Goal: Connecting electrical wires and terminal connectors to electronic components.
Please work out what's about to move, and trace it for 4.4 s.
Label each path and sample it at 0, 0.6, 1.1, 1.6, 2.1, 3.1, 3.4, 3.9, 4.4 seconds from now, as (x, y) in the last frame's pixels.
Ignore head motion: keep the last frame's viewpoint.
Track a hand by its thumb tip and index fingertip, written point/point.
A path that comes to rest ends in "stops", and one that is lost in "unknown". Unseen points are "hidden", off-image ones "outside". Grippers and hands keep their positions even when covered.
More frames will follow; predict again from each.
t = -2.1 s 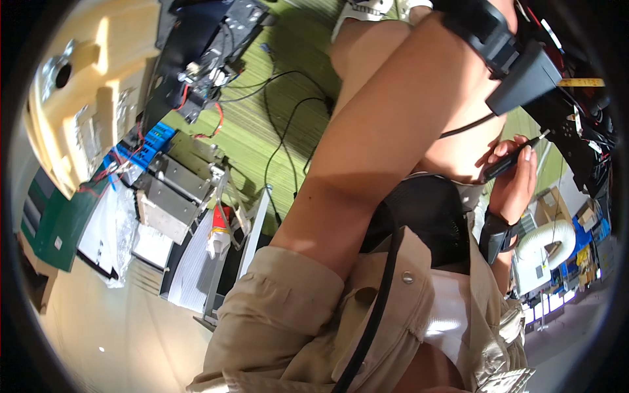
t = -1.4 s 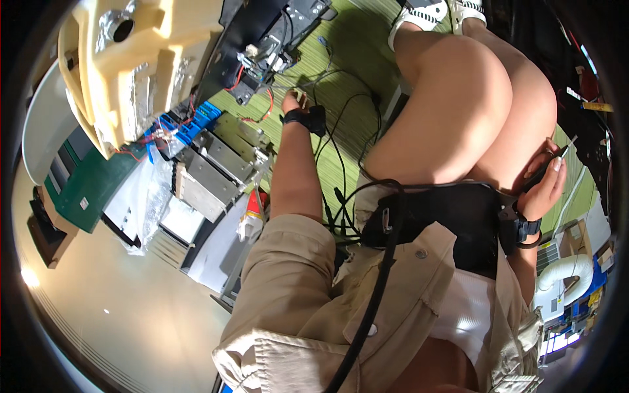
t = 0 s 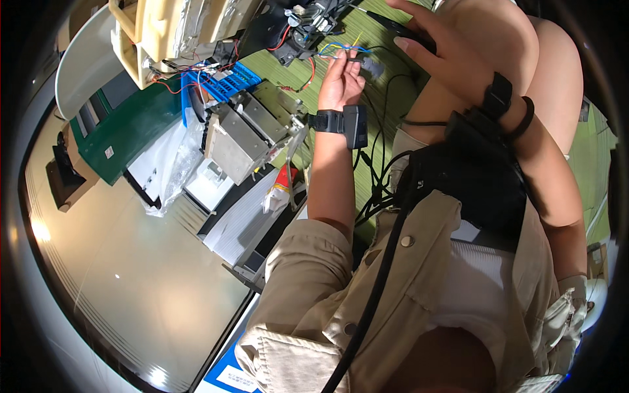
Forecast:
black tester screwdriver: (396, 27) (403, 51) (406, 70) (406, 67) (405, 62) (408, 65) (409, 61) (408, 66) (407, 67)
grey socket connector with blue and yellow wires: (371, 67) (340, 68) (340, 65) (357, 59) (358, 57) (360, 54) stops
left hand: (337, 52)/(343, 51) (322, 53)/(336, 39) (323, 52)/(349, 34) (335, 47)/(361, 36) (335, 47)/(362, 41) stops
right hand: (408, 42)/(395, 4) (422, 64)/(410, 43) (422, 78)/(409, 59) (418, 78)/(407, 60) (420, 73)/(413, 55) (418, 77)/(412, 59) (419, 73)/(415, 56) (419, 75)/(415, 58) (417, 78)/(413, 62)

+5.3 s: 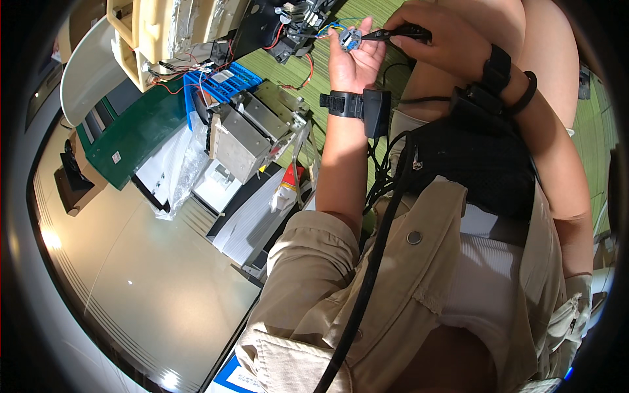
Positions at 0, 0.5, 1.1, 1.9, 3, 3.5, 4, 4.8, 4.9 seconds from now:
black tester screwdriver: (389, 33) (389, 36) (391, 34) hidden (388, 38) (391, 8) (385, 26) (382, 32) (382, 32)
grey socket connector with blue and yellow wires: (350, 38) (348, 38) (348, 40) (346, 42) (349, 40) (322, 53) (324, 56) (332, 56) (332, 56)
left hand: (324, 32)/(349, 29) (322, 31)/(348, 27) (324, 32)/(347, 29) (323, 31)/(346, 33) (324, 30)/(346, 26) (304, 41)/(320, 37) (300, 45)/(317, 36) (309, 42)/(327, 33) (309, 42)/(328, 34)

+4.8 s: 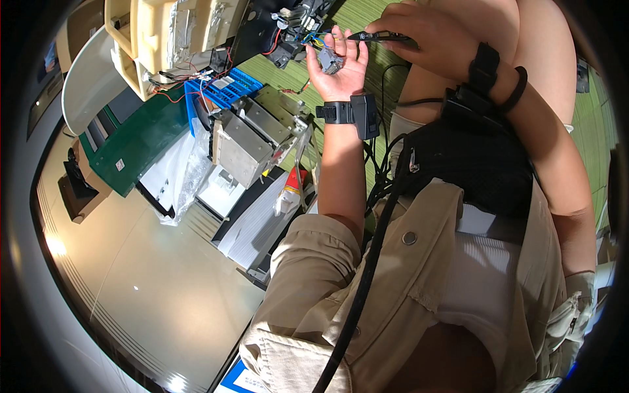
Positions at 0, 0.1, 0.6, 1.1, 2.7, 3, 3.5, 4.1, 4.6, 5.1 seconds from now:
black tester screwdriver: (376, 36) (377, 36) (376, 35) (377, 33) (384, 35) (386, 27) (389, 16) (389, 4) (386, 0) outside
grey socket connector with blue and yellow wires: (329, 61) (330, 61) (330, 61) (331, 61) (333, 46) (314, 0) outside outside outside (326, 5)
left hand: (306, 47)/(324, 39) (306, 48)/(324, 39) (307, 48)/(328, 39) (307, 48)/(328, 40) (312, 35)/(330, 27) outside outside (291, 2)/(300, 2) (279, 2)/outside (313, 13)/(323, 14)
right hand: (393, 46)/(377, 30) (393, 46)/(377, 30) (393, 46)/(379, 29) (395, 45)/(380, 28) (396, 39)/(385, 25) (397, 35)/(389, 22) (403, 26)/(390, 10) (407, 17)/outside (406, 13)/outside (435, 3)/outside

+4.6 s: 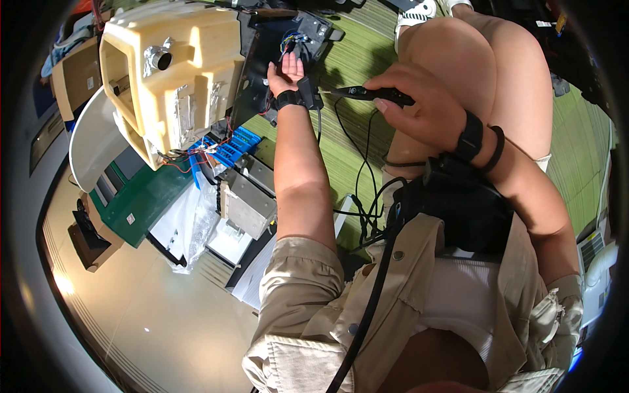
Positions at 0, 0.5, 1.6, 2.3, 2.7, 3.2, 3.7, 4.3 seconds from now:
black tester screwdriver: (367, 93) (388, 79) (581, 112) (584, 97) (585, 99) (585, 124) (581, 116) (576, 104)
grey socket connector with blue and yellow wires: (295, 49) (312, 63) hidden hidden hidden hidden hidden hidden
left hand: (269, 65)/(282, 57) (302, 72)/(311, 72) unknown
right hand: (385, 104)/(374, 85) (409, 94)/(398, 72) (580, 120)/(574, 101) (581, 97)/(578, 84) (585, 102)/(580, 88) (582, 129)/(579, 116) (581, 119)/(576, 105) (577, 107)/(568, 95)

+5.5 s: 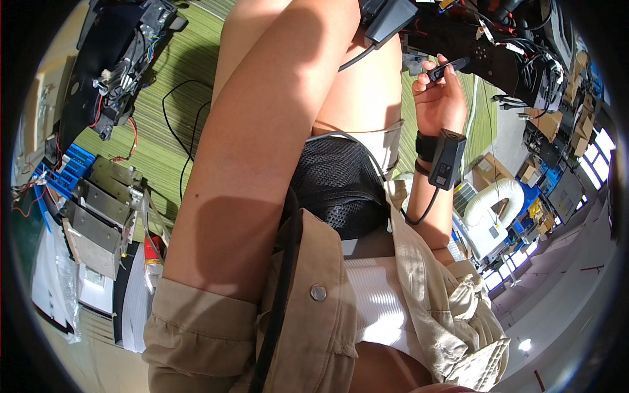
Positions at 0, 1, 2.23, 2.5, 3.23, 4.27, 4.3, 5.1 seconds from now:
black tester screwdriver: (448, 68) (447, 62) (435, 59) (432, 57) (436, 58) (434, 55) stops
right hand: (451, 69)/(440, 59) (447, 62)/(437, 53) (411, 64)/(417, 53) stops

